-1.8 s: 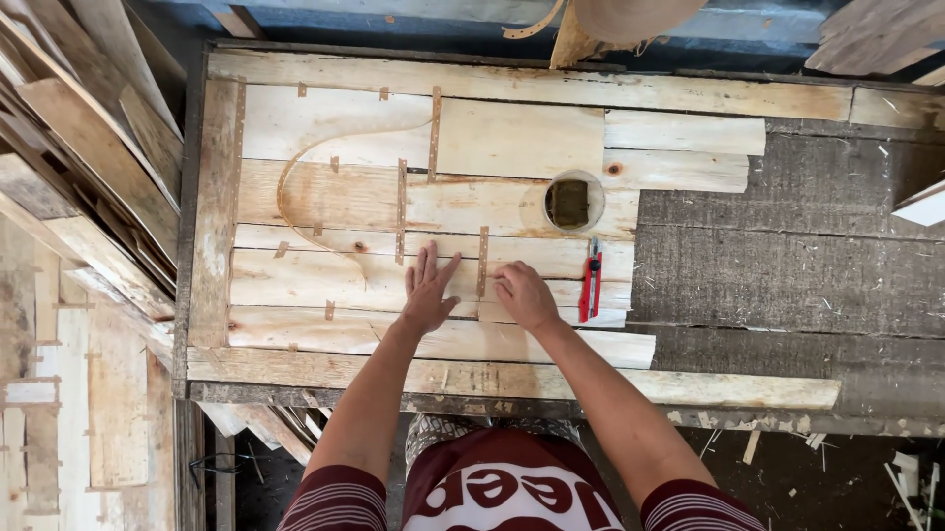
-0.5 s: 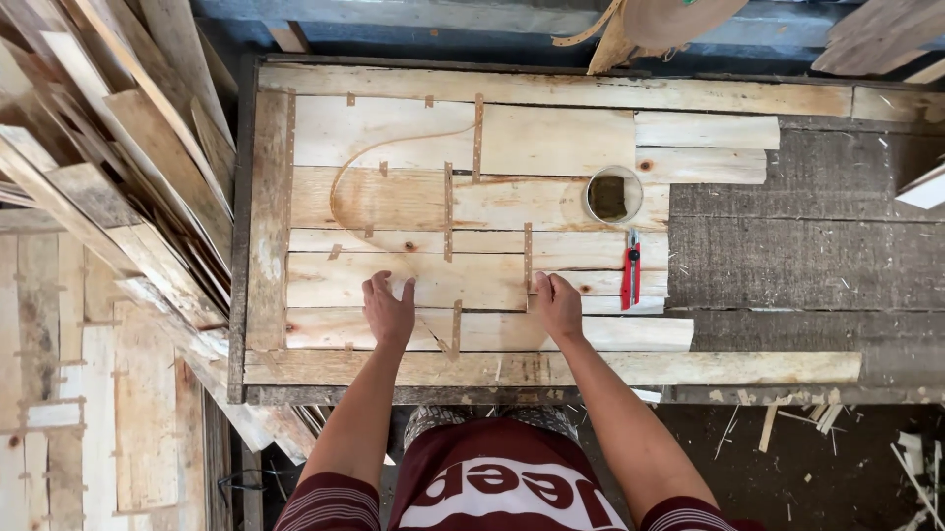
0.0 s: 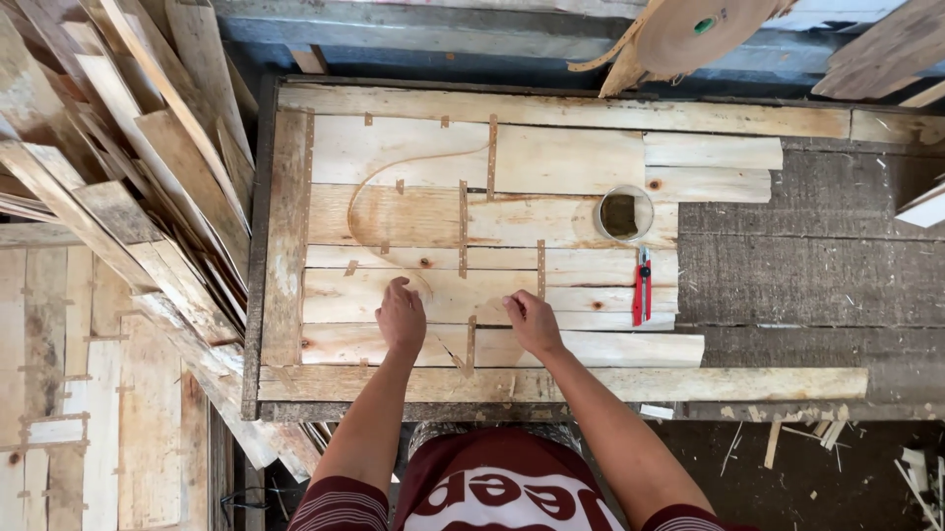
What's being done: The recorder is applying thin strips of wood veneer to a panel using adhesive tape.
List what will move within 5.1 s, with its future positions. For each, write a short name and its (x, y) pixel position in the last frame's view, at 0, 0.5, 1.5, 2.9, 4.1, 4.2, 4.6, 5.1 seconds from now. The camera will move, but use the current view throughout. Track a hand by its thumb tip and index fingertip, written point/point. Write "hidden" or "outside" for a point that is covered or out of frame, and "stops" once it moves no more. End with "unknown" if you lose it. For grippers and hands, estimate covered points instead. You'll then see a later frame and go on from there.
long brown paper tape strip: (360, 186) (385, 182) (431, 198) (466, 217) (463, 227) stops
short brown paper tape strip: hidden hidden hidden hidden (607, 237) (617, 229) (621, 206) (618, 208)
left hand: (414, 293)/(408, 282) (461, 285)/(461, 282) (505, 290)/(501, 289) (553, 282)/(548, 265) (595, 248)/(589, 251) (600, 239)/(592, 240) (611, 213)/(604, 210) (610, 210)/(601, 211)
right hand: (505, 300)/(510, 305) (503, 284)/(504, 274) (514, 289)/(515, 283) (562, 272)/(571, 256) (633, 228)/(646, 210) (639, 223)/(654, 206) (616, 219)/(634, 210) (605, 214)/(630, 210)

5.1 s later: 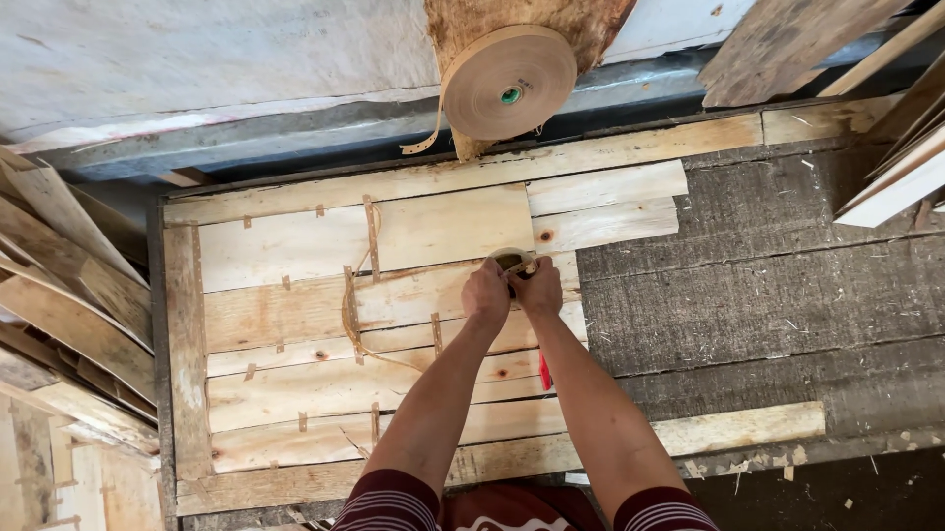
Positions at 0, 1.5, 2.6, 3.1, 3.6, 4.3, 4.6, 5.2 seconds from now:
short brown paper tape strip: (517, 268) (494, 310) (488, 343) (464, 423) (451, 430) stops
left hand: (505, 274)/(497, 275) (479, 337)/(474, 331) (476, 376)/(472, 370) (467, 464)/(461, 466) (437, 420)/(434, 387) (430, 412)/(435, 383) (438, 394)/(441, 378) (444, 390)/(443, 385)
right hand: (505, 276)/(535, 266) (531, 266)/(535, 258) (498, 306)/(502, 304) (464, 393)/(467, 392) stops

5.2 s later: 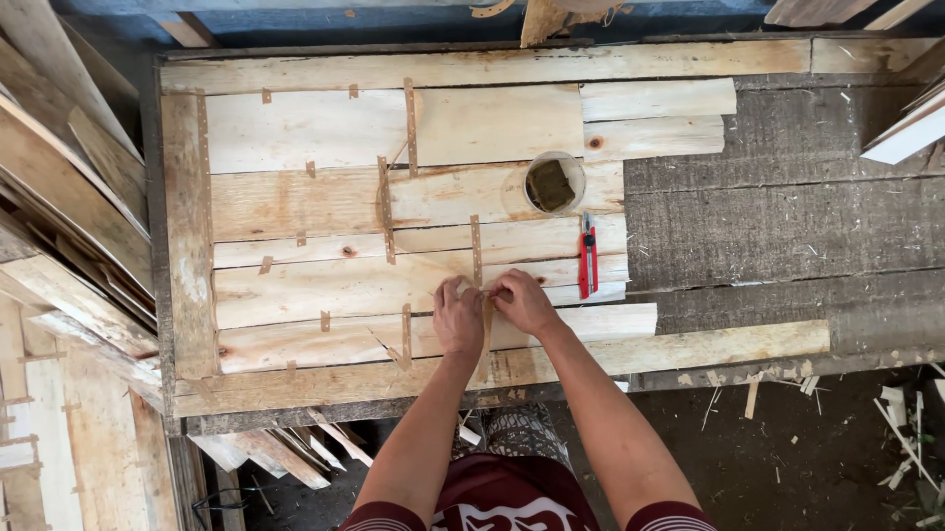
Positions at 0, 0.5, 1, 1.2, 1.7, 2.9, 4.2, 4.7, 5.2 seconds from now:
left hand: (479, 297)/(477, 293) (465, 307)/(473, 298) (465, 308)/(474, 301) (467, 308)/(475, 303) (466, 309)/(474, 303) (471, 308)/(466, 285) (461, 312)/(470, 300) stops
right hand: (494, 300)/(497, 295) (491, 299)/(494, 295) (486, 290)/(489, 288) (485, 290)/(489, 287) (484, 288)/(489, 286) (486, 283)/(495, 273) (478, 289)/(495, 278) (477, 288)/(494, 275) (480, 297)/(491, 272)

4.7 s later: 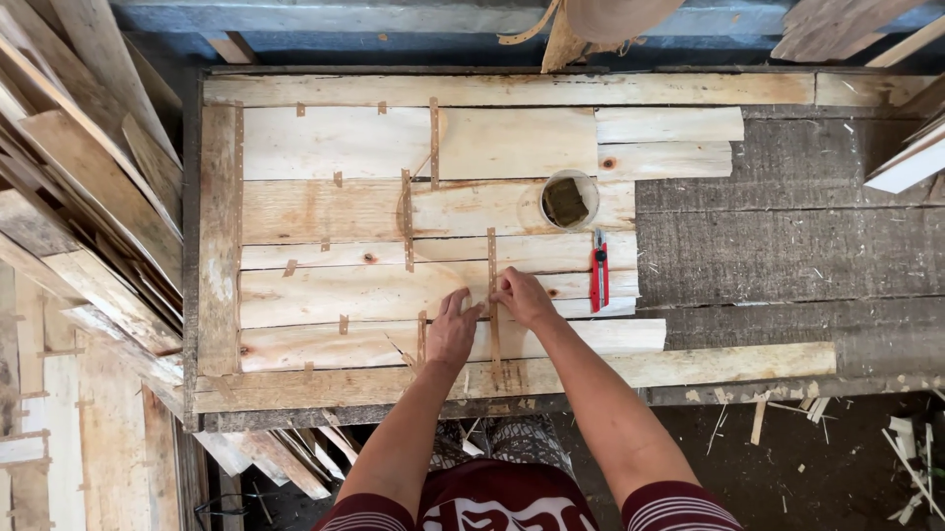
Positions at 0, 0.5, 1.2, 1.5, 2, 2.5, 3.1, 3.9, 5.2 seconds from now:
left hand: (473, 319)/(482, 308) (473, 318)/(482, 307) (477, 323)/(482, 305) (488, 340)/(481, 301) (491, 341)/(481, 300) (484, 334)/(487, 303) (478, 331)/(486, 303) stops
right hand: (490, 297)/(506, 285) (492, 306)/(504, 282) (491, 309)/(509, 286) (491, 309)/(509, 286) (514, 321)/(521, 308) (505, 324)/(513, 322) (491, 304)/(513, 318) (488, 315)/(511, 316) (489, 328)/(510, 319)

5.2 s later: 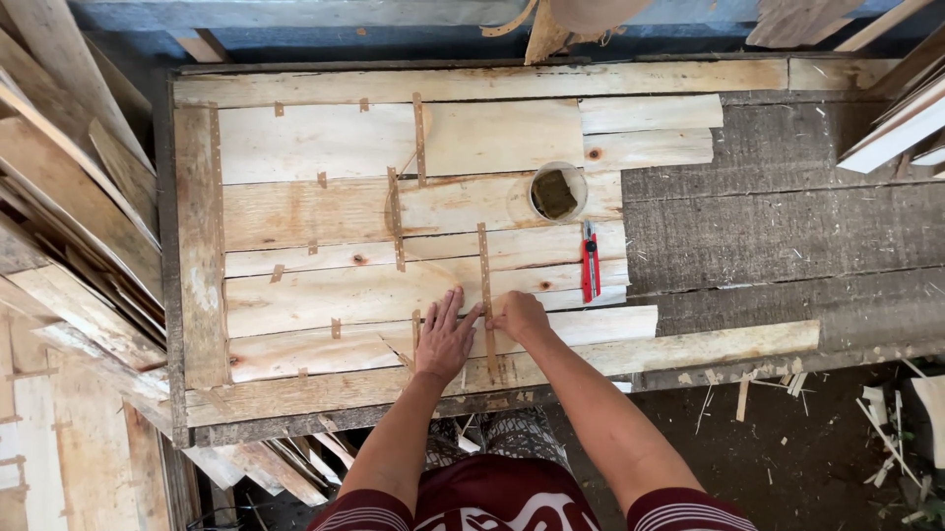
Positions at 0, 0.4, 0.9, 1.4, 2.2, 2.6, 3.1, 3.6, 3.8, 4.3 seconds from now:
left hand: (472, 332)/(477, 303) (473, 329)/(479, 300) (472, 333)/(477, 304) (473, 332)/(478, 303) (473, 330)/(477, 301) (473, 329)/(477, 304) (474, 330)/(474, 305) (477, 329)/(476, 306) (482, 335)/(479, 316) (511, 365)/(491, 376)
right hand: (486, 329)/(507, 319) (486, 333)/(499, 316) (485, 324)/(506, 316) (483, 301)/(512, 320) (480, 299)/(497, 310) (481, 293)/(502, 316) (490, 331)/(508, 320) stops

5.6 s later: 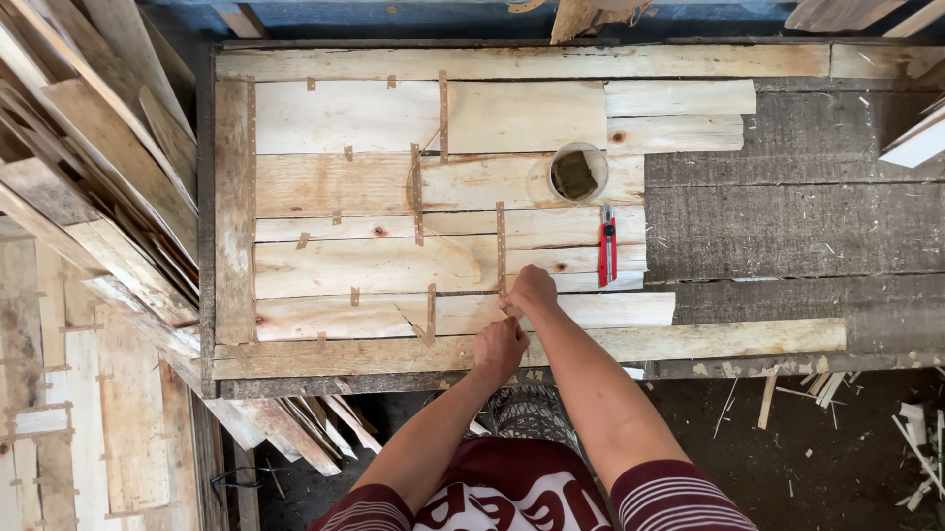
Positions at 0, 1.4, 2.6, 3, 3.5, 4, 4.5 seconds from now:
short brown paper tape strip: (512, 314) (477, 316) (488, 322) (505, 302) (550, 261) (577, 216) (575, 181)
left hand: (523, 333)/(515, 337) (483, 327)/(476, 329) (484, 334)/(477, 333) (499, 308)/(497, 307) (547, 265)/(545, 264) (572, 219)/(569, 218) (565, 186)/(557, 182)
right hand: (496, 308)/(526, 292) (496, 306)/(516, 299) (497, 319)/(501, 319) (517, 298)/(525, 279) (557, 257)/(557, 260) (580, 220)/(592, 197) (574, 192)/(593, 172)

